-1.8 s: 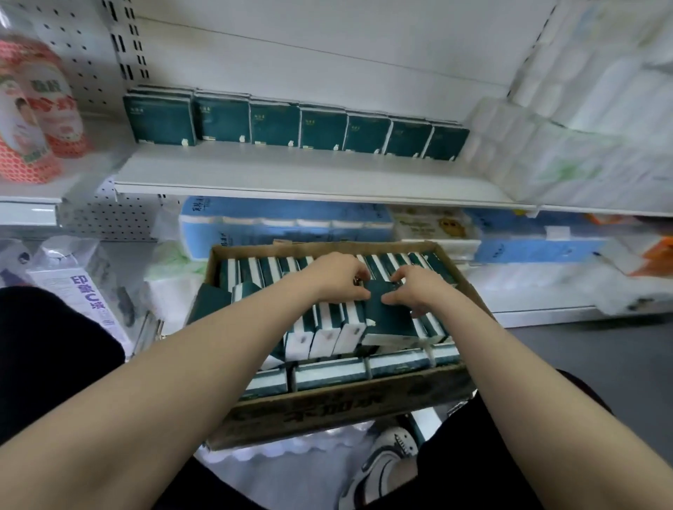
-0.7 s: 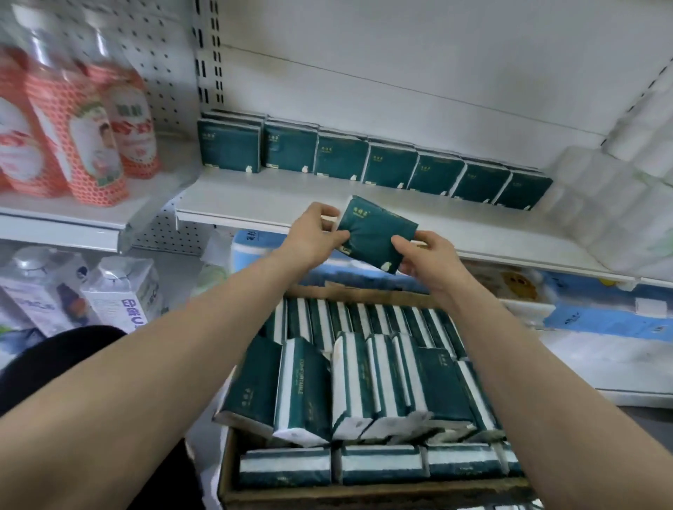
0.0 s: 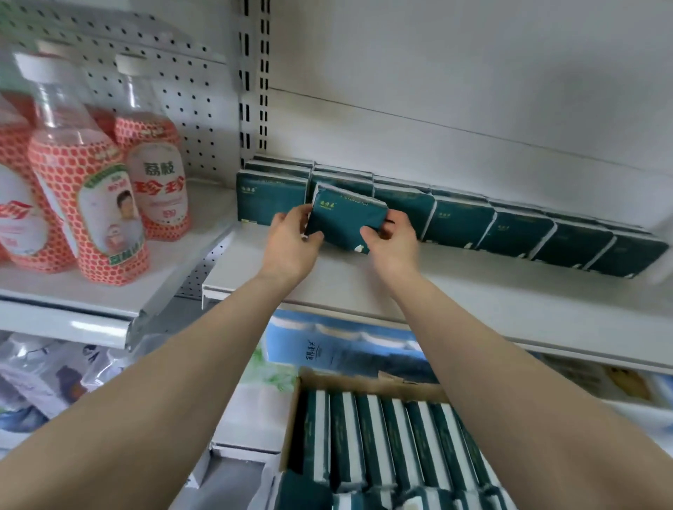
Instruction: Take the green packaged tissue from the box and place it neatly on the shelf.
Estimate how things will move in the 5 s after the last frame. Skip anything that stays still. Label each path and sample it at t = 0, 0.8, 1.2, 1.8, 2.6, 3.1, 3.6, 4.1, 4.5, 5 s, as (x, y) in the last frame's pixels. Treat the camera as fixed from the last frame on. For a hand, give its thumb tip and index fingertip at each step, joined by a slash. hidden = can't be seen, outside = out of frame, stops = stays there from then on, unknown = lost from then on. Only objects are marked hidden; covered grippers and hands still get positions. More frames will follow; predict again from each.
green tissue pack: outside outside outside outside outside (522, 508) (518, 394) (436, 295) (416, 239) (404, 225)
left hand: (316, 233)/(308, 207) (323, 241)/(310, 208) (323, 242)/(311, 211) (422, 322)/(428, 296) outside/(571, 507) (523, 508)/(498, 480) (494, 404)/(480, 376) (412, 302)/(392, 290) (387, 247)/(379, 230) (376, 242)/(375, 219)
right hand: (365, 227)/(379, 214) (357, 232)/(372, 213) (359, 233)/(375, 213) (467, 323)/(477, 290) outside outside (567, 429)/(585, 405) (465, 298)/(473, 293) (437, 249)/(449, 236) (416, 242)/(434, 225)

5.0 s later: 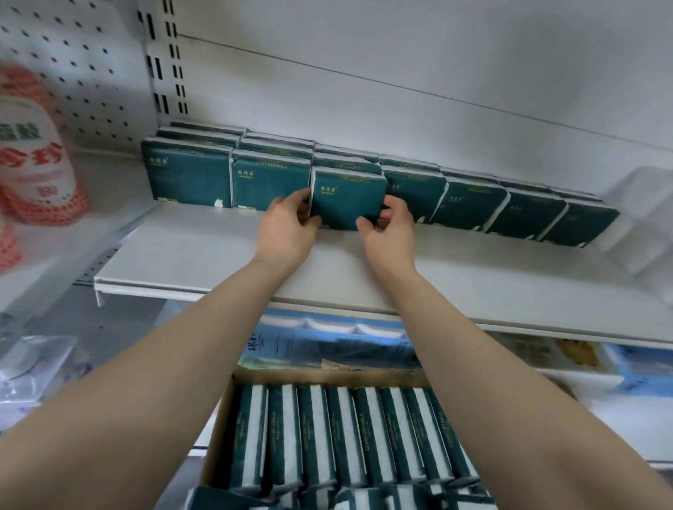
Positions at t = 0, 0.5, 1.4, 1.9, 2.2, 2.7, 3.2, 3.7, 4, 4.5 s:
green tissue pack: outside outside outside outside outside outside (477, 422) (447, 305) (431, 254) (429, 214)
left hand: (316, 218)/(315, 193) (317, 219)/(309, 191) (398, 287)/(406, 270) outside outside/(482, 503) (549, 473)/(494, 446) (448, 375)/(424, 355) (409, 311)/(375, 279) (400, 256)/(373, 235) (387, 232)/(387, 200)
right hand: (361, 217)/(382, 198) (361, 220)/(381, 198) (446, 311)/(452, 275) outside/(524, 504) outside/(514, 505) (534, 435)/(510, 415) (496, 403)/(497, 379) (468, 314)/(462, 307) (448, 264)/(456, 248) (439, 228)/(448, 218)

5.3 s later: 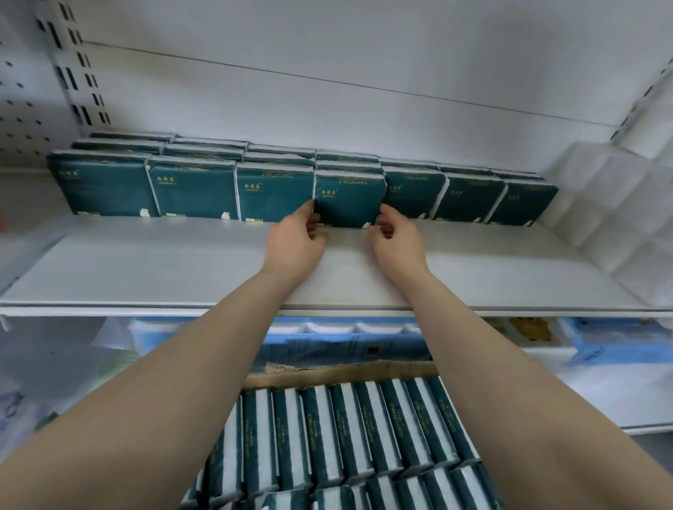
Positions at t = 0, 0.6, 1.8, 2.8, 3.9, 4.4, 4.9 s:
green tissue pack: outside outside outside outside (391, 287) (425, 238) (422, 213)
left hand: (320, 232)/(314, 200) (321, 235)/(316, 202) (354, 488)/(357, 483) (295, 496)/(305, 483) (378, 313)/(340, 279) (398, 241)/(382, 222) (396, 233)/(392, 201)
right hand: (372, 223)/(380, 203) (375, 228)/(381, 204) (366, 452)/(362, 428) (323, 491)/(318, 484) (435, 276)/(437, 259) (455, 239)/(462, 226) (442, 218)/(452, 210)

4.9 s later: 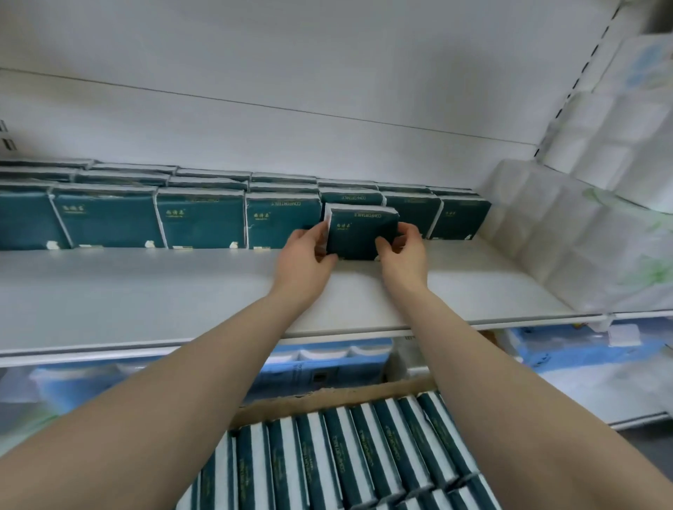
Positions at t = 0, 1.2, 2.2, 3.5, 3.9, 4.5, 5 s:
green tissue pack: outside outside outside (383, 313) (431, 266) (425, 230) (415, 226)
left hand: (333, 254)/(328, 221) (309, 279)/(315, 247) outside (346, 325)/(327, 302) (396, 277)/(388, 253) (403, 251)/(399, 221) (400, 250)/(387, 225)
right hand: (380, 236)/(391, 227) (381, 293)/(381, 260) outside (429, 330)/(430, 308) (462, 273)/(464, 258) (440, 235)/(445, 231) (437, 239)/(447, 222)

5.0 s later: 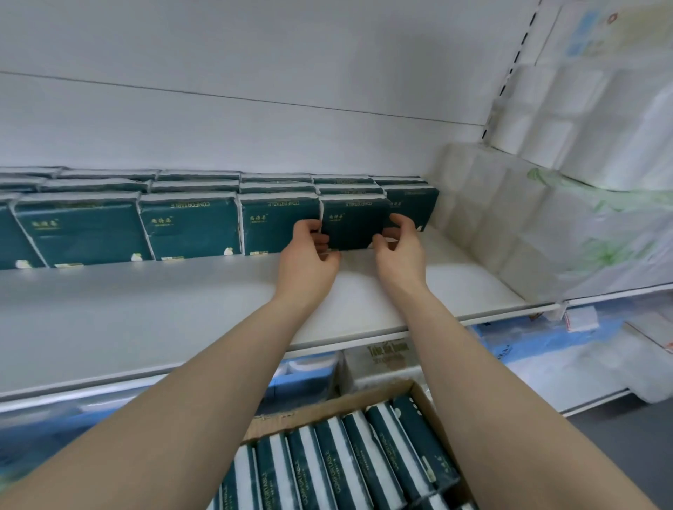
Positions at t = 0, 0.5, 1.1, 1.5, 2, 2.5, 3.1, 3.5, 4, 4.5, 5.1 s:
green tissue pack: outside outside outside outside outside outside (157, 484) (264, 376) (385, 279) (428, 240) (418, 222)
left hand: (336, 250)/(321, 223) (337, 251)/(329, 226) (270, 321)/(270, 284) outside outside outside outside/(51, 487) (198, 402)/(173, 371) (346, 297)/(334, 258) (404, 268)/(394, 230) (401, 256)/(394, 217)
right hand: (379, 234)/(390, 215) (383, 235)/(394, 215) (347, 319)/(354, 283) outside/(184, 455) outside outside (212, 492)/(216, 450) (318, 377)/(326, 350) (424, 283)/(431, 266) (448, 247)/(457, 234) (430, 234)/(446, 218)

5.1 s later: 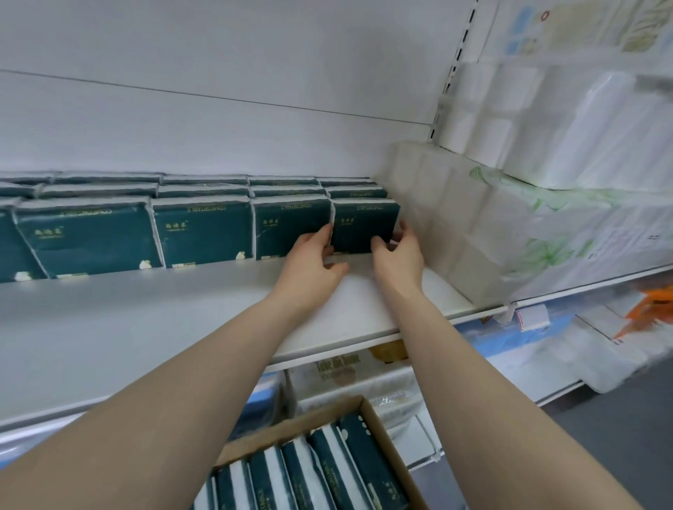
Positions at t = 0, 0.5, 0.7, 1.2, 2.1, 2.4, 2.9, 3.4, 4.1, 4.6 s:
left hand: (345, 262)/(337, 221) (345, 262)/(331, 224) (338, 263)/(331, 228) (264, 337)/(276, 300) outside unknown
right hand: (377, 238)/(394, 220) (372, 240)/(375, 222) (384, 243)/(386, 226) (356, 311)/(353, 283) outside outside outside outside outside outside

